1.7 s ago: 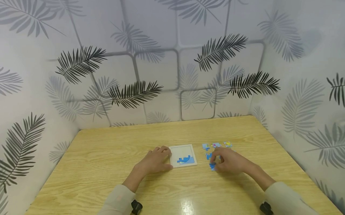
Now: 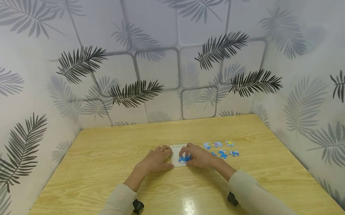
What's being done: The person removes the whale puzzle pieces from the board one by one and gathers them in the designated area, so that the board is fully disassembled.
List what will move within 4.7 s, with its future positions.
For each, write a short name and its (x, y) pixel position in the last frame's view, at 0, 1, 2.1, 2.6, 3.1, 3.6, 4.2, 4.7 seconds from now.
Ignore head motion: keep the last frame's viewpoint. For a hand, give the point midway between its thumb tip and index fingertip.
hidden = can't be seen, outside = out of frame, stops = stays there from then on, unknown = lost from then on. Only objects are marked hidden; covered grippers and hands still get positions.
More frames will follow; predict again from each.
wide blue edge puzzle piece: (184, 159) (208, 153) (228, 165) stops
light blue corner puzzle piece: (192, 159) (192, 159) (192, 159) (192, 159) (191, 159) (191, 159) (195, 155) (213, 151)
right hand: (183, 157) (205, 149) (224, 161) (209, 151) (191, 154) (191, 156) (195, 149) (212, 148)

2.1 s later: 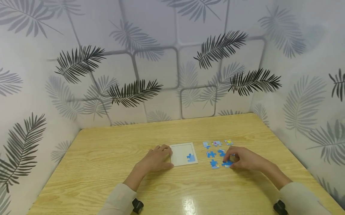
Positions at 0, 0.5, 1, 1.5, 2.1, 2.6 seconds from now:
light blue corner puzzle piece: (191, 158) (191, 158) (191, 158) (190, 158) (194, 154) (212, 150)
right hand: (223, 160) (208, 150) (190, 154) (190, 155) (194, 149) (211, 147)

